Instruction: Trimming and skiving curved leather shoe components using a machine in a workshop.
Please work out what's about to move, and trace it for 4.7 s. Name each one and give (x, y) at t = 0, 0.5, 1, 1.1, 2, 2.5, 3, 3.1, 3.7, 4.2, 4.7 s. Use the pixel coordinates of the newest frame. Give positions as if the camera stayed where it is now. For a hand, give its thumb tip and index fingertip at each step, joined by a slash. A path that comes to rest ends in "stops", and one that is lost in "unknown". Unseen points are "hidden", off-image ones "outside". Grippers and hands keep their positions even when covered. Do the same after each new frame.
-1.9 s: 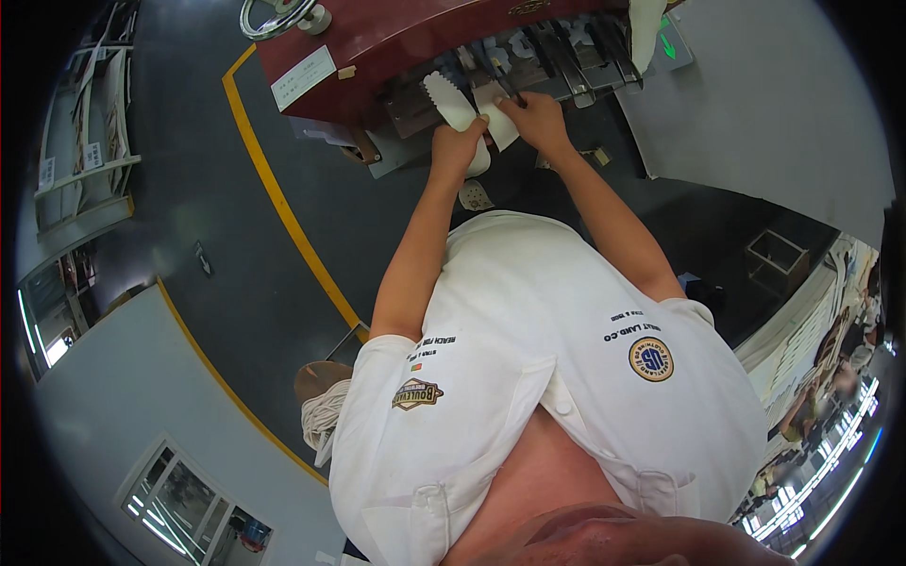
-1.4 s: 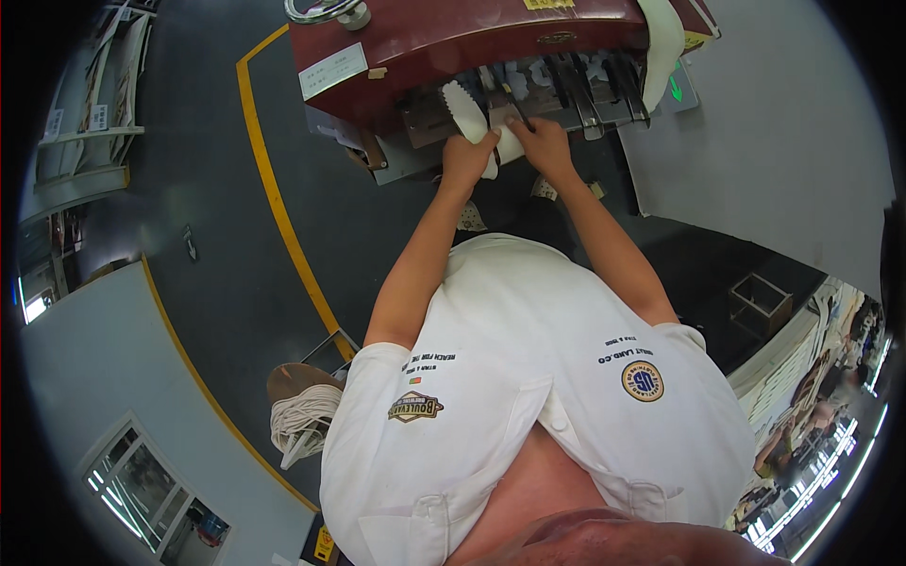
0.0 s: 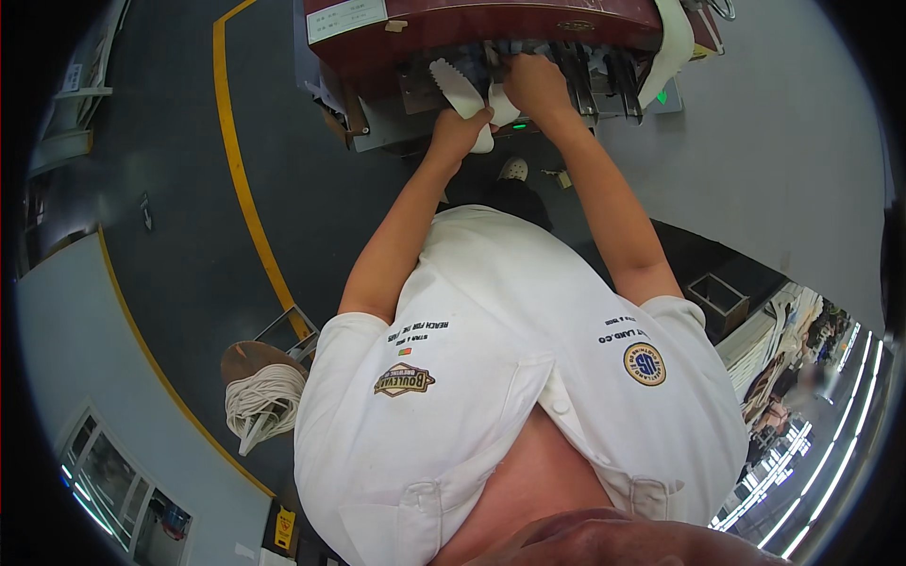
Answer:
thin screwdriver with dark blue handle: hidden (524, 100) (554, 144) (554, 142) (533, 106) (523, 90) stops
white serrated leather strip: (459, 91) (503, 140) (532, 157) (526, 157) (528, 141) (505, 132) (501, 132) (501, 130) stops
white serrated leather strip: hidden hidden (501, 140) (501, 134) (447, 106) (466, 92) (472, 83) (475, 77) (485, 82) (476, 69) (478, 74)
left hand: (489, 113)/(488, 111) (512, 178)/(512, 173) (516, 164)/(535, 154) (504, 149)/(525, 147) (460, 122)/(473, 107) (487, 103)/(486, 110) (486, 104)/(476, 114) (487, 100)/(476, 112) (493, 97)/(472, 105) (491, 86)/(469, 100) (494, 93)/(476, 103)
right hand: (512, 78)/(514, 72) (514, 129)/(511, 103) (535, 160)/(530, 154) (537, 155)/(532, 152) (532, 115)/(528, 125) (510, 99)/(513, 113) (503, 100)/(511, 114) (502, 93)/(512, 108) (508, 91)/(519, 108) (506, 87)/(519, 102) (509, 96)/(516, 108)

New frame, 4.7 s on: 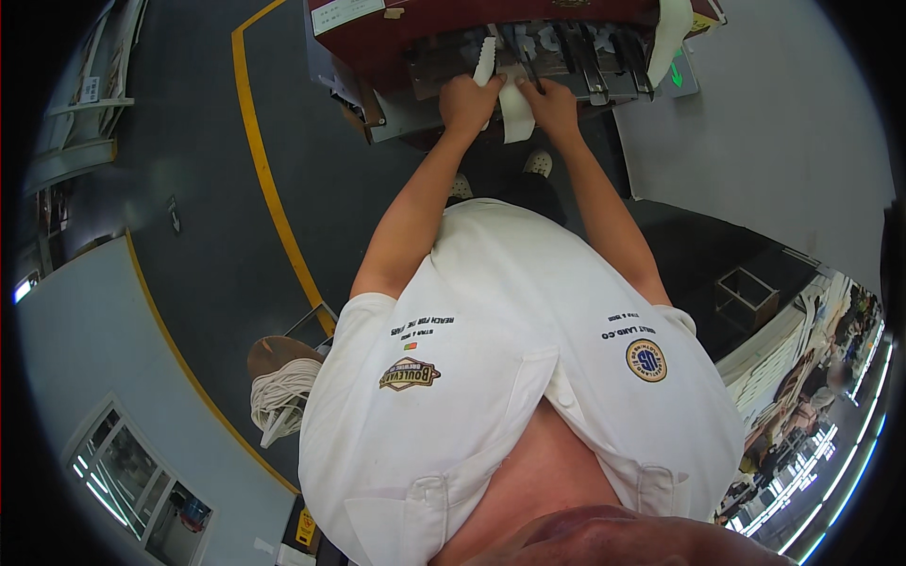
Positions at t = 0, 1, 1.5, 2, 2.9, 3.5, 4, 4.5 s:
thin screwdriver with dark blue handle: (534, 74) (532, 71) (531, 70) (547, 118) (560, 112) (536, 77) (538, 86) (533, 68)
white serrated leather strip: (517, 113) (520, 99) (512, 96) (517, 76) hidden hidden hidden hidden
white serrated leather strip: (486, 64) (487, 80) (478, 105) (514, 123) (539, 134) (515, 112) (517, 119) (512, 108)
left hand: (503, 82)/(486, 93) (502, 95)/(499, 98) (493, 106)/(494, 105) (513, 112)/(520, 117) (512, 107)/(509, 119) (502, 87)/(502, 98) (501, 91)/(494, 107) (500, 82)/(489, 86)
right hand: (518, 83)/(527, 95) (531, 64)/(529, 61) (527, 81)/(530, 73) (525, 131)/(528, 133) (543, 116)/(540, 128) (518, 86)/(523, 98) (517, 92)/(526, 107) (513, 80)/(525, 92)

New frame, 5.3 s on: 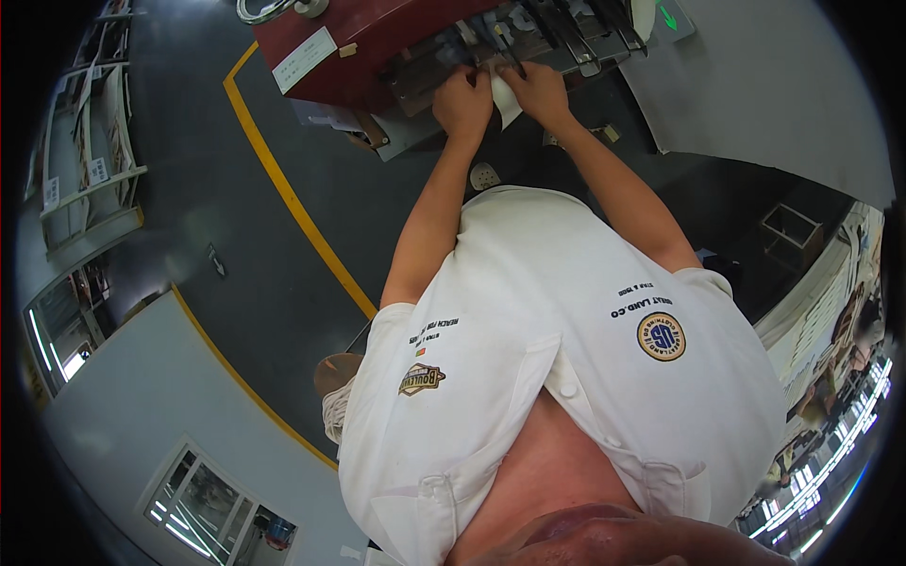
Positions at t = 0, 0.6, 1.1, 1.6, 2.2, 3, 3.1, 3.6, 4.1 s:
thin screwdriver with dark blue handle: (514, 59) (504, 50) (497, 47) hidden hidden (500, 42) (497, 40) hidden hidden
white serrated leather strip: (505, 99) (503, 90) (523, 105) (531, 105) (530, 94) (523, 89) (525, 92) stops
left hand: (487, 68)/(476, 74) (495, 91)/(485, 88) (517, 97)/(515, 101) (523, 93)/(525, 93) (530, 94)/(532, 92) (530, 96)/(529, 97) (530, 98)/(531, 101) (531, 88)/(532, 89) (532, 100)/(533, 106)
right hand: (499, 70)/(517, 84) (516, 61)/(512, 45) (513, 50)/(502, 40) (505, 54)/(507, 47) (514, 50)/(510, 45) (519, 41)/(511, 37) (516, 38)/(511, 35) (522, 55)/(518, 55) (516, 49)/(508, 46)

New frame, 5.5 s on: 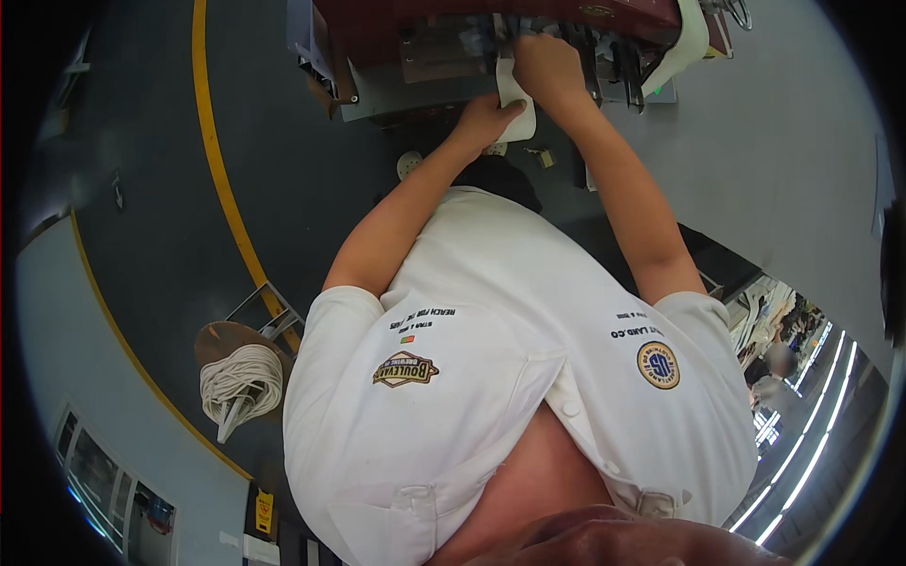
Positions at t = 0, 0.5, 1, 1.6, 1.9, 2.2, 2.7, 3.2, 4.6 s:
thin screwdriver with dark blue handle: hidden (552, 61) (668, 92) (706, 58) (706, 38) (710, 41) hidden hidden (612, 58)
white serrated leather strip: (518, 105) (513, 107) (506, 119) (501, 84) hidden hidden hidden hidden hidden
bundle of white and brown leather strips: (691, 42) (691, 42) (691, 42) (691, 42) (693, 42) (703, 36) (716, 26) hidden (541, 85)
left hand: (523, 102)/(518, 104) (517, 118)/(510, 114) (512, 114)/(508, 113) (505, 139)/(487, 146) (572, 79)/(562, 76) (631, 30)/(638, 23) (653, 29)/(663, 16) (656, 6)/outside (537, 147)/(548, 119)
right hand: (525, 56)/(525, 53) (556, 80)/(557, 72) (649, 86)/(650, 86) (669, 37)/(689, 50) (677, 36)/(684, 43) (683, 37)/(693, 45) outside unknown

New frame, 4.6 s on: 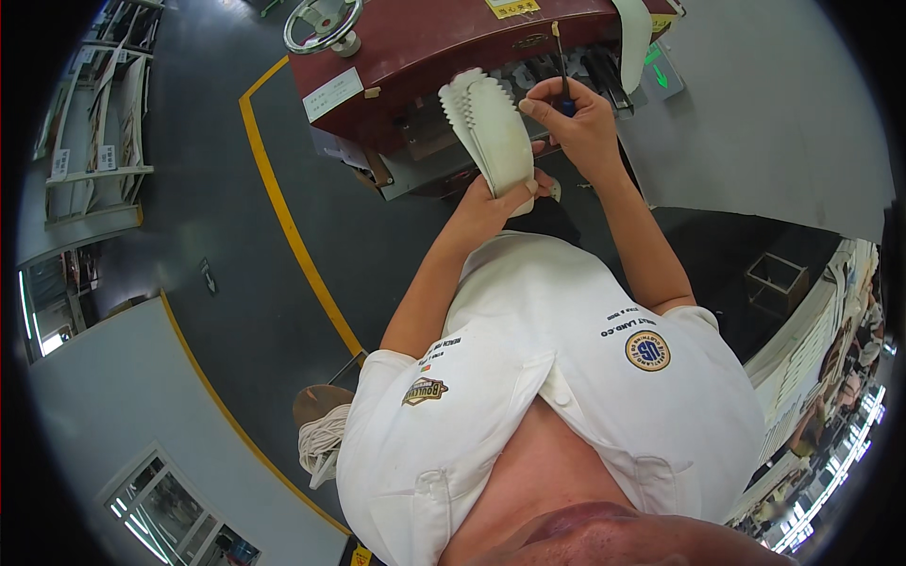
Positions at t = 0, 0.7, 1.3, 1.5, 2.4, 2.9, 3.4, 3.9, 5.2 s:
thin screwdriver with dark blue handle: (563, 78) (542, 87) (546, 131) (634, 115) (550, 108) (512, 109) (514, 115) (511, 114) hidden
bundle of white and brown leather strips: (493, 134) (477, 138) (412, 163) (375, 186) (462, 156) (466, 143) (462, 129) (461, 131) (465, 136)
white serrated leather strip with brown back: hidden (494, 135) (518, 146) (615, 135) (524, 153) (512, 154) (511, 157) (505, 154) (510, 138)
left hand: (533, 186)/(540, 157) (512, 174)/(524, 154) (445, 165)/(447, 145) (376, 183)/(372, 164) (485, 168)/(491, 147) (489, 148)/(495, 150) (487, 140)/(488, 147) (491, 137)/(487, 144) (500, 154)/(503, 155)
right hand: (526, 106)/(528, 93) (508, 116)/(518, 113) (526, 151)/(524, 153) (624, 128)/(618, 134) (517, 131)/(517, 143) (500, 128)/(510, 136) (500, 131)/(514, 139) (499, 127)/(513, 137) (515, 101)/(507, 97)

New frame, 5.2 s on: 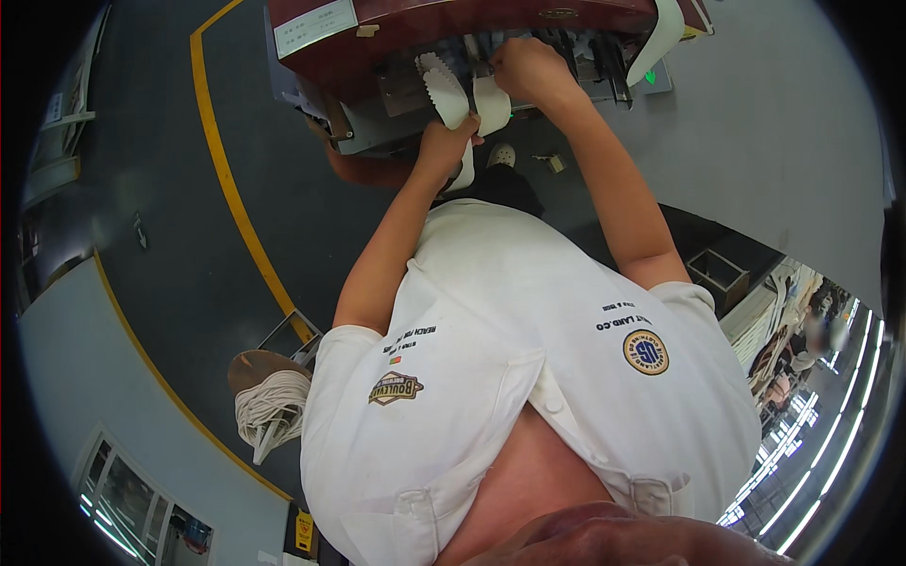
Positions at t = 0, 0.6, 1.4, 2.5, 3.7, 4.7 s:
thin screwdriver with dark blue handle: hidden hidden (473, 81) (795, 198) hidden (508, 76)
bundle of white and brown leather strips: (449, 96) (448, 100) (448, 119) (273, 176) (442, 108) (442, 84)
white serrated leather strip with brown back: hidden hidden hidden (644, 205) (496, 123) (489, 119)
left hand: (478, 119)/(478, 121) (479, 117)/(480, 116) (476, 154)/(481, 141) (269, 154)/(269, 134) (467, 121)/(473, 114) (472, 100)/(467, 108)
right hand: (507, 68)/(497, 61) (505, 76)/(500, 70) (464, 106)/(463, 81) (775, 210)/(767, 204) (491, 93)/(489, 107) (485, 85)/(494, 98)

